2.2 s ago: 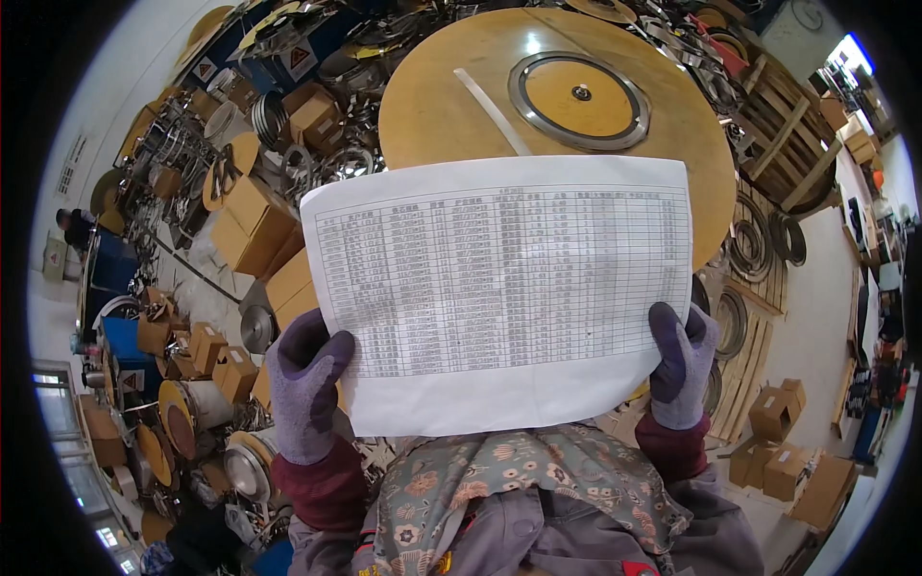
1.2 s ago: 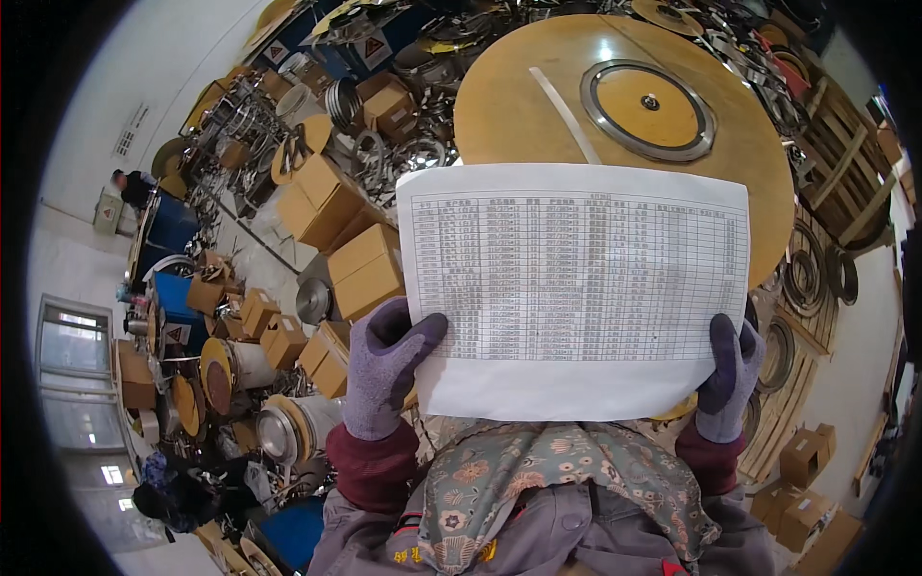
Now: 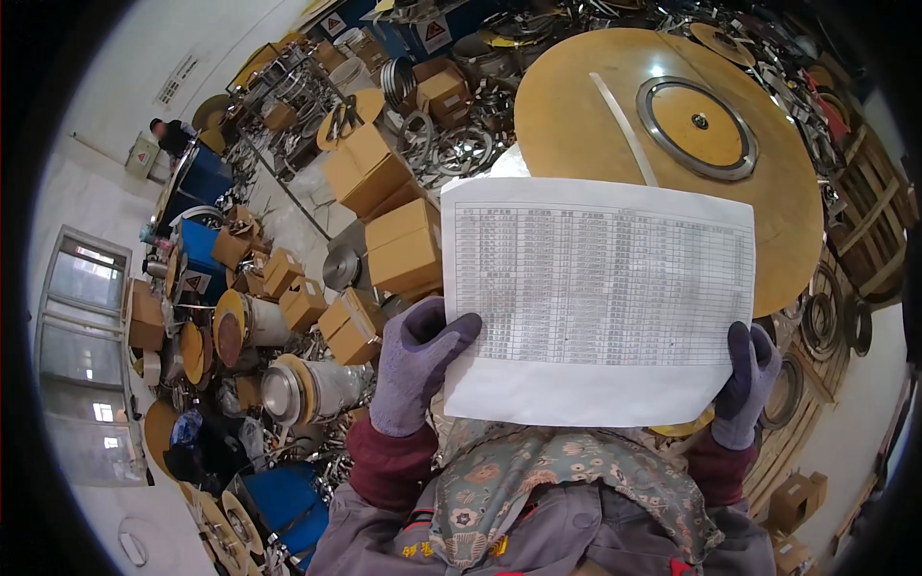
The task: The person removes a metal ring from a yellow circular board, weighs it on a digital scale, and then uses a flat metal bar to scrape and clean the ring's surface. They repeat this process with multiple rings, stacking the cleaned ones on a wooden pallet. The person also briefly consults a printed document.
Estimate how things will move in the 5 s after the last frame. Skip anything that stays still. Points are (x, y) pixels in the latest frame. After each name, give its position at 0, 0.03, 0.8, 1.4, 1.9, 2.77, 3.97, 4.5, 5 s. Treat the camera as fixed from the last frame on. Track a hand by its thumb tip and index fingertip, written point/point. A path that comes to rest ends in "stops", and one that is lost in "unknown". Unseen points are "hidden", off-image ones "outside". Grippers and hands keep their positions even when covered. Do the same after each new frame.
printed white paper sheet: (601, 300) (597, 298) (409, 277) (340, 275) (341, 251) (347, 251) (349, 251) stops
left hand: (473, 318)/(473, 310) (469, 317)/(470, 310) (318, 317)/(329, 319) (275, 322)/(282, 324) (270, 309)/(280, 317) (273, 320)/(285, 322) (272, 319)/(280, 320) (269, 307)/(282, 310) (277, 306)/(286, 305)
right hand: (739, 326)/(725, 340) (737, 326)/(724, 341) (574, 267)/(577, 295) (460, 248)/(469, 263) (462, 206)/(472, 216) (477, 189)/(486, 200) (476, 194)/(485, 205) (473, 188)/(482, 200) (473, 180)/(482, 197)

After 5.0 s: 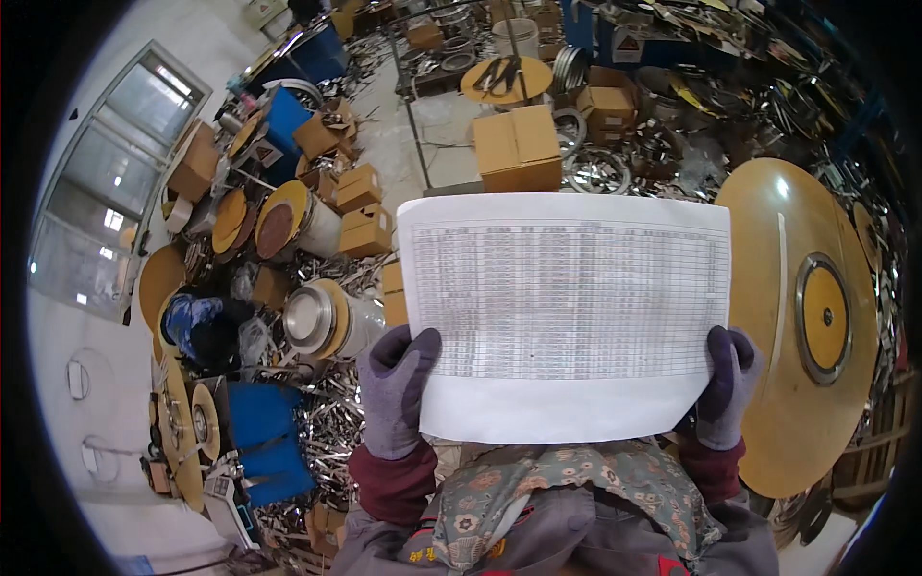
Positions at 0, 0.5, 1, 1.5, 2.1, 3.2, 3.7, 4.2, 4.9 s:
left hand: (429, 336)/(433, 328) (425, 324)/(429, 323) (418, 320)/(426, 323) (421, 331)/(427, 330) (426, 331)/(432, 332) (432, 333)/(433, 333) (425, 330)/(431, 332) (430, 334)/(434, 333) (436, 341)/(441, 340)

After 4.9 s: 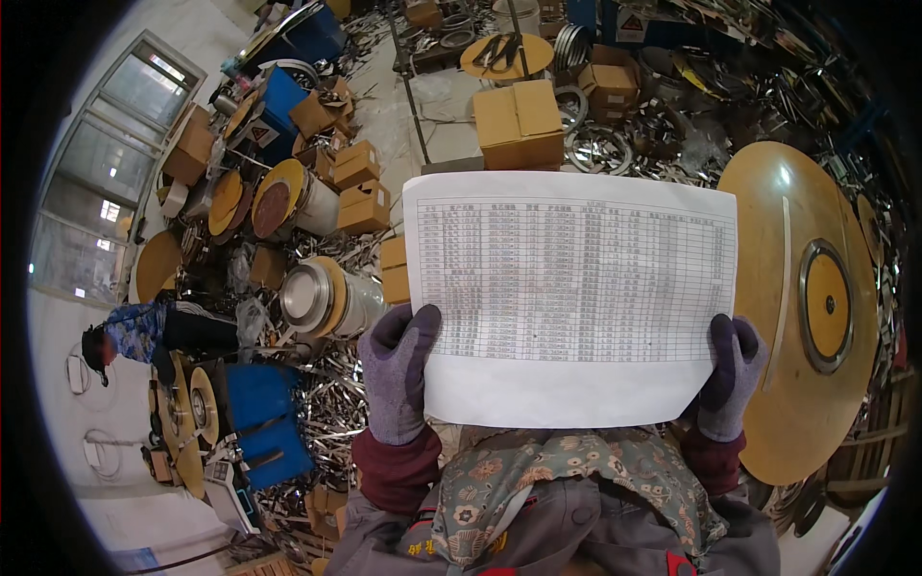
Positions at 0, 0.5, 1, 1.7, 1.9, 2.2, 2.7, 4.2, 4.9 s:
printed white paper sheet: (572, 298) (613, 308) (657, 306) (679, 288) (687, 285) (702, 277) (717, 266) (768, 281) (733, 275)
left hand: (434, 311)/(439, 311) (425, 309)/(423, 310) (430, 304)/(438, 309) (439, 303)/(443, 308) (444, 301)/(446, 307) (451, 290)/(456, 302) (465, 285)/(465, 294) (536, 279)/(534, 296) (549, 280)/(544, 288)
right hand: (716, 319)/(713, 339) (714, 326)/(711, 342) (715, 326)/(713, 342) (715, 320)/(712, 335) (715, 319)/(713, 335) (720, 317)/(717, 332) (730, 310)/(728, 327) (780, 317)/(768, 304) (754, 369)/(769, 354)

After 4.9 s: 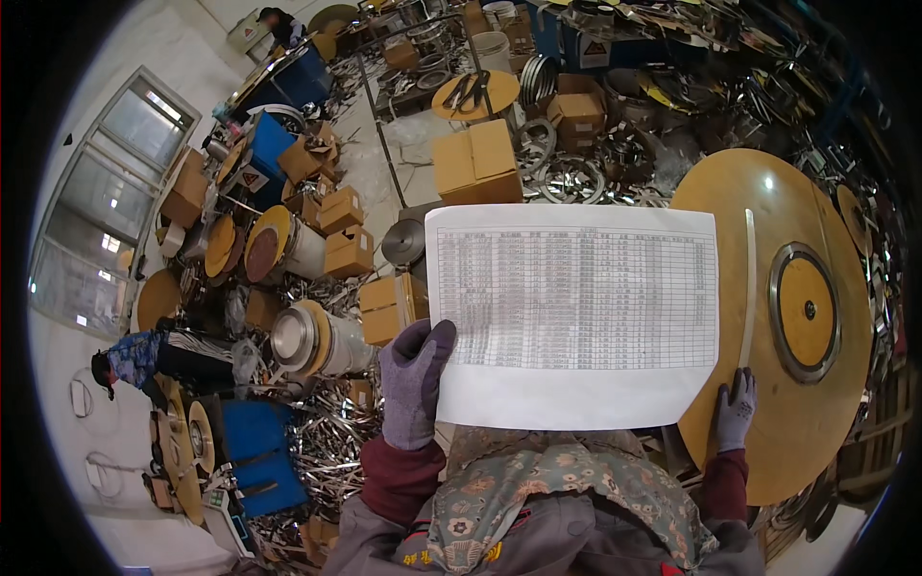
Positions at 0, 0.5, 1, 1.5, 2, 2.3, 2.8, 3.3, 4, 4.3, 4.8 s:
printed white paper sheet: (573, 317) (598, 288) (695, 275) (720, 297) (720, 294) (720, 294) (720, 294) (710, 274) (766, 291) (569, 198) (344, 535)
flat metal bar: (751, 300) (740, 324) (715, 368) (715, 359) (715, 351) (744, 327) (742, 301) (742, 301) hidden hidden hidden
left hand: (447, 326)/(451, 333) (487, 302)/(481, 302) (647, 289)/(646, 287) (681, 307)/(672, 305) (580, 305)/(578, 256) (490, 388)/(494, 371) (443, 457)/(429, 440) (448, 469)/(436, 455) (438, 488)/(405, 471) (433, 504)/(429, 506) (382, 537)/(388, 525)
right hand: (726, 390)/(742, 372) (717, 420)/(727, 402) (678, 442)/(690, 437) (687, 438)/(691, 440) (715, 442)/(709, 450) (736, 423)/(737, 407) (707, 356)/(724, 327) (666, 307)/(680, 284) (765, 253)/(762, 255) (568, 270)/(581, 258) (398, 527)/(384, 532)

